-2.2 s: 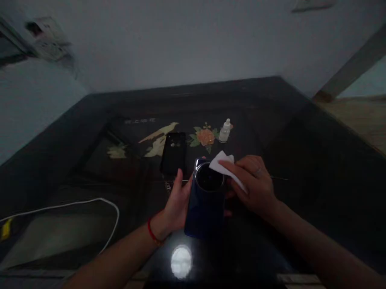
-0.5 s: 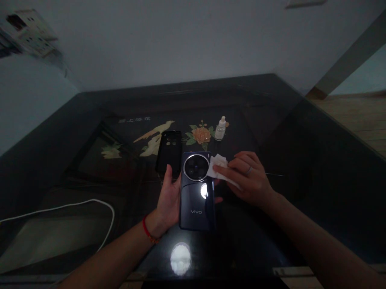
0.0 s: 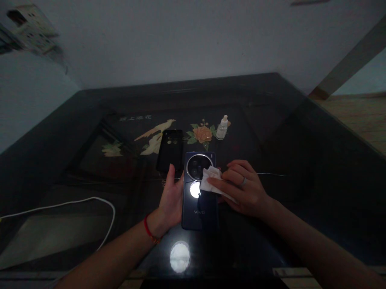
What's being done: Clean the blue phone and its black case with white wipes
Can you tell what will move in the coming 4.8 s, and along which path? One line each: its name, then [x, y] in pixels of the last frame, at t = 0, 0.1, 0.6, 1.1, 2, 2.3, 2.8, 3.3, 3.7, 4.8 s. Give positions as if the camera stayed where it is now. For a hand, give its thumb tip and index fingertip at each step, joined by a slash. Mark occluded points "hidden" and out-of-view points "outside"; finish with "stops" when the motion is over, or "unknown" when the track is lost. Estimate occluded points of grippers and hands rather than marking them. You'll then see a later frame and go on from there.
blue smartphone: [200, 191] [200, 193] [201, 192] [207, 207] [207, 206] [202, 200] [203, 196] [204, 204] [202, 195] [201, 193]
white wipe: [212, 180] [208, 182] [219, 164] [205, 175] [209, 171] [200, 187] [223, 164] [201, 184] [231, 151] [211, 168]
left hand: [176, 166]/[204, 159] [177, 166]/[205, 159] [176, 164]/[206, 160] [188, 172]/[215, 171] [188, 173]/[212, 168] [179, 167]/[207, 165] [179, 167]/[209, 166] [187, 168]/[213, 167] [177, 166]/[207, 163] [181, 167]/[205, 162]
right hand: [218, 191]/[209, 181] [215, 191]/[205, 184] [225, 174]/[215, 165] [211, 183]/[202, 176] [214, 180]/[205, 171] [207, 193]/[198, 187] [227, 171]/[218, 164] [208, 190]/[198, 184] [237, 165]/[223, 151] [215, 185]/[205, 171]

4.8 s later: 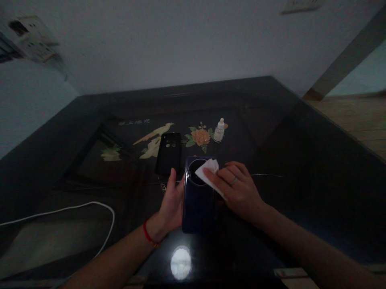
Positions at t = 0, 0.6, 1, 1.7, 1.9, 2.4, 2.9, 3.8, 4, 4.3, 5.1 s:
blue smartphone: [200, 196] [199, 194] [207, 212] [204, 207] [196, 194] [197, 184] [194, 184] [198, 204] [200, 205] [207, 207] [191, 184]
white wipe: [208, 171] [225, 152] [200, 176] [210, 164] [214, 164] [192, 199] [189, 202] [215, 166] [219, 162] [224, 153] [232, 155]
left hand: [179, 170]/[203, 165] [174, 167]/[201, 162] [185, 173]/[212, 171] [185, 172]/[208, 167] [173, 167]/[197, 159] [174, 166]/[196, 160] [170, 165]/[191, 158] [180, 169]/[207, 172] [184, 171]/[211, 175] [187, 173]/[214, 173] [167, 159]/[189, 157]
right hand: [212, 187]/[202, 174] [230, 162]/[219, 153] [208, 185]/[197, 176] [218, 171]/[208, 162] [218, 174]/[209, 164] [201, 205]/[188, 199] [198, 214]/[185, 207] [221, 176]/[207, 164] [222, 167]/[210, 162] [231, 156]/[223, 154] [231, 159]/[228, 146]

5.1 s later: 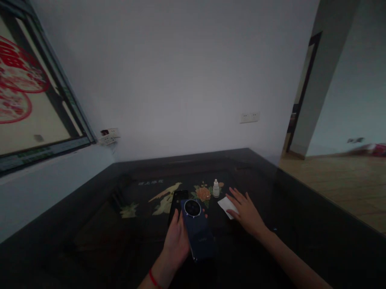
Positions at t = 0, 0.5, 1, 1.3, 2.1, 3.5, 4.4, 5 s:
blue smartphone: [198, 229] [205, 212] [214, 206] [214, 207] [209, 215] [199, 207] [214, 218] [228, 224]
black phone case: [179, 202] [179, 202] [180, 210] [190, 217] [203, 222] [198, 208] [214, 217] [229, 224]
left hand: [182, 207]/[196, 205] [199, 197]/[193, 190] [173, 207]/[173, 202] [184, 209]/[188, 204] [204, 213]/[197, 202] [199, 205]/[186, 195] [211, 217]/[199, 200] [227, 239]/[221, 220]
right hand: [226, 209]/[223, 199] [208, 218]/[215, 217] [218, 206]/[214, 209] [217, 206]/[214, 201] [215, 214]/[210, 201] [210, 222]/[204, 219] [227, 197]/[219, 191] [234, 195]/[231, 199]

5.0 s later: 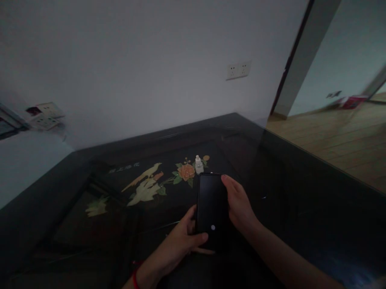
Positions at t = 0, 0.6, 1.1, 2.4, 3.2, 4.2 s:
blue smartphone: [213, 212] [214, 204] [214, 204] [185, 188] [194, 195] [186, 191]
black phone case: [213, 214] [214, 206] [214, 205] [185, 189] [194, 196] [186, 193]
left hand: [211, 235]/[205, 203] [206, 230]/[207, 203] [203, 229]/[204, 202] [186, 207]/[175, 189] [200, 222]/[181, 194] [191, 213]/[185, 188]
right hand: [219, 176]/[216, 179] [228, 171]/[221, 171] [225, 170]/[220, 169] [198, 205]/[194, 195] [195, 204]/[197, 185] [194, 192]/[191, 183]

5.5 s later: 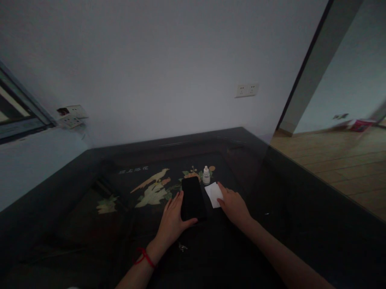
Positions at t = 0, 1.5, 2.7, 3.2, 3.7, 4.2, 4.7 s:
left hand: [193, 219]/[184, 192] [181, 200]/[176, 187] [174, 195]/[174, 186] [181, 198]/[180, 187] [183, 202]/[181, 189] [184, 204]/[183, 189] [186, 205]/[185, 190]
right hand: [220, 198]/[217, 184] [218, 192]/[215, 179] [214, 192]/[210, 187] [206, 196]/[202, 192] [205, 199]/[201, 191] stops

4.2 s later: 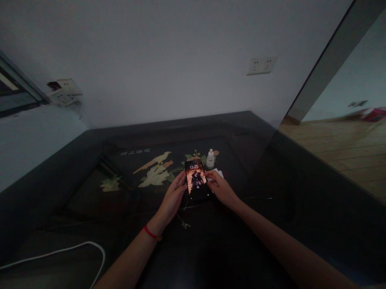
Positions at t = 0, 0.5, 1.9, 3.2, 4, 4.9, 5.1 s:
blue smartphone: [197, 181] [196, 180] [193, 189] [185, 193] [185, 193] [190, 199] [189, 200]
black phone case: [197, 182] [196, 182] [193, 190] [186, 193] [185, 193] [190, 196] [189, 198]
left hand: [188, 186]/[187, 172] [189, 187]/[188, 172] [182, 191]/[181, 181] unknown
right hand: [209, 183]/[204, 176] [208, 183]/[203, 176] [221, 182]/[215, 175] [215, 203]/[205, 184] [215, 205]/[202, 185] [220, 198]/[208, 192] [219, 199]/[207, 193]

